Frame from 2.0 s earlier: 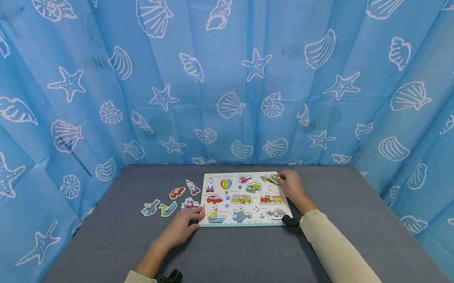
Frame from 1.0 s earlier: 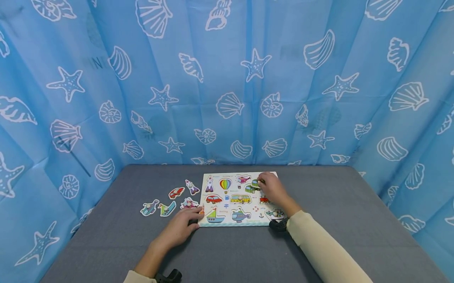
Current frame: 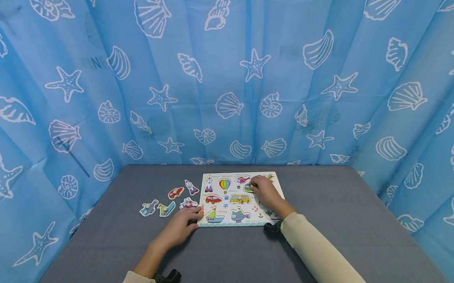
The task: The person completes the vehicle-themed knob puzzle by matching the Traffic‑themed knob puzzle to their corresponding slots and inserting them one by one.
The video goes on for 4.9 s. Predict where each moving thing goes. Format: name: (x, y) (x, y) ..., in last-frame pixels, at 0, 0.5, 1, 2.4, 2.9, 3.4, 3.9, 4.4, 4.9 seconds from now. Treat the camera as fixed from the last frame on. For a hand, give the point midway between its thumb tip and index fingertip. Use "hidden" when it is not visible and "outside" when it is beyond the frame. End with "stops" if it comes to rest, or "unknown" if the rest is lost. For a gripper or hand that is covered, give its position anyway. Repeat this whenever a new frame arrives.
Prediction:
right hand: (254, 186) (254, 187) (255, 188) (279, 193) (285, 197) (288, 201) (288, 202) unknown

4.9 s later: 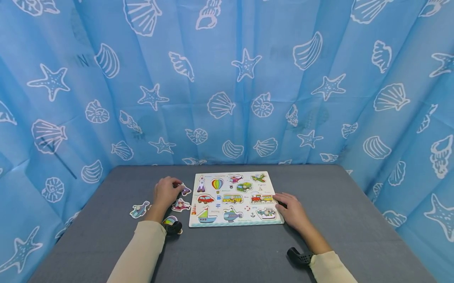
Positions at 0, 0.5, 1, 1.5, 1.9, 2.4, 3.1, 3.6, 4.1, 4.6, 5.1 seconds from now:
rocket puzzle piece: (185, 189) (185, 189) (186, 183) (195, 185) (199, 184) stops
left hand: (187, 186) (187, 186) (190, 181) (200, 183) (203, 182) (206, 182) (206, 181) (201, 185) (196, 192) (189, 198) (188, 204)

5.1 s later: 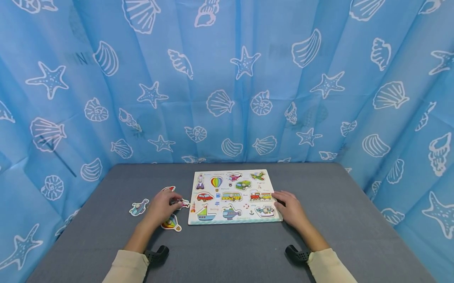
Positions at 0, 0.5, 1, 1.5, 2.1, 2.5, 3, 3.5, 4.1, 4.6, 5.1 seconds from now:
pink helicopter puzzle piece: (182, 204) (182, 203) (181, 202) (181, 199) (186, 200) (194, 197) (202, 189) (210, 183) (217, 180) (224, 181) (231, 177)
left hand: (187, 202) (187, 204) (186, 204) (185, 200) (192, 200) (200, 198) (209, 190) (217, 183) (225, 179) (229, 180) (234, 179)

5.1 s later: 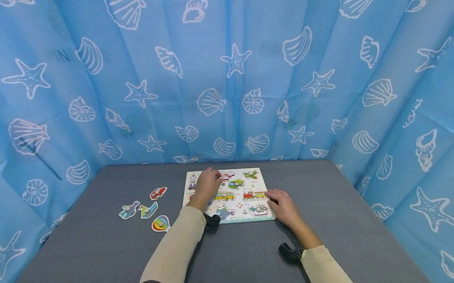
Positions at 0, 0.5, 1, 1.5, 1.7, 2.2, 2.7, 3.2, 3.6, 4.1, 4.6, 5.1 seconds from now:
left hand: (227, 179) (227, 180) (229, 178) (231, 176) (231, 176) (232, 176) (234, 175) (233, 176) (228, 177) (217, 182) (199, 185) (181, 186)

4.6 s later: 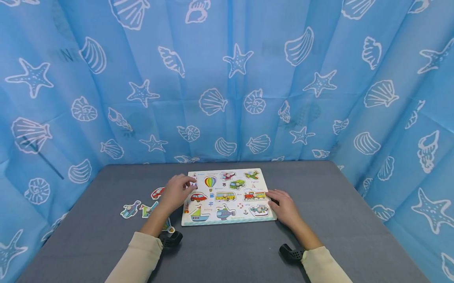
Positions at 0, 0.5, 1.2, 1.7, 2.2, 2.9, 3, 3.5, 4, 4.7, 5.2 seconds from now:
red car puzzle piece: (158, 193) (159, 192) (160, 191) (160, 193) (161, 193) (169, 190) (171, 190) (182, 194) (192, 196) (197, 197) (199, 196)
left hand: (200, 185) (182, 185) (169, 190) (165, 192) (164, 193) (173, 190) (174, 190) (186, 193) (195, 197) (203, 197) (205, 197)

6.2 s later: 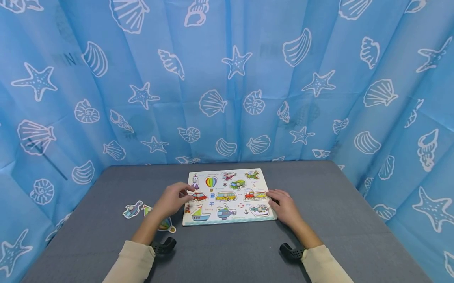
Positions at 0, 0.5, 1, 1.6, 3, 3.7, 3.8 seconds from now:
hot-air balloon puzzle piece: (165, 225) (165, 225) (165, 225) (165, 224) (168, 217) (180, 198) (182, 196)
left hand: (198, 195) (189, 197) (180, 204) (170, 219) (171, 218) (185, 202) (187, 200)

